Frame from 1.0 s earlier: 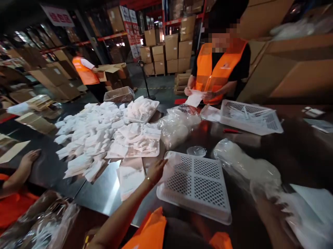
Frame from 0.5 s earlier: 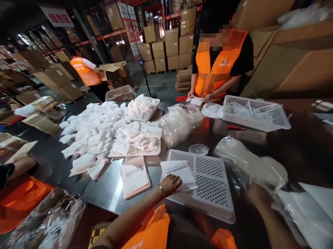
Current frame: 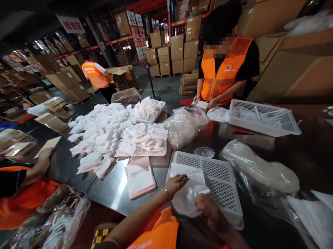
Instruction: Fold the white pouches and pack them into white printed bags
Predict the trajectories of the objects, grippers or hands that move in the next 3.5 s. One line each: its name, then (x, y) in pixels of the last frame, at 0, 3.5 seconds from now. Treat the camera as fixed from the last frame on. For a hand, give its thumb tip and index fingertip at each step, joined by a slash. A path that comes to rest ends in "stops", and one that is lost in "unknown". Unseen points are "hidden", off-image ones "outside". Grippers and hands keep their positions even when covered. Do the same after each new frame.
translucent white pouch: (186, 199) (187, 173)
right hand: (199, 211)/(195, 213) (183, 191)/(179, 191)

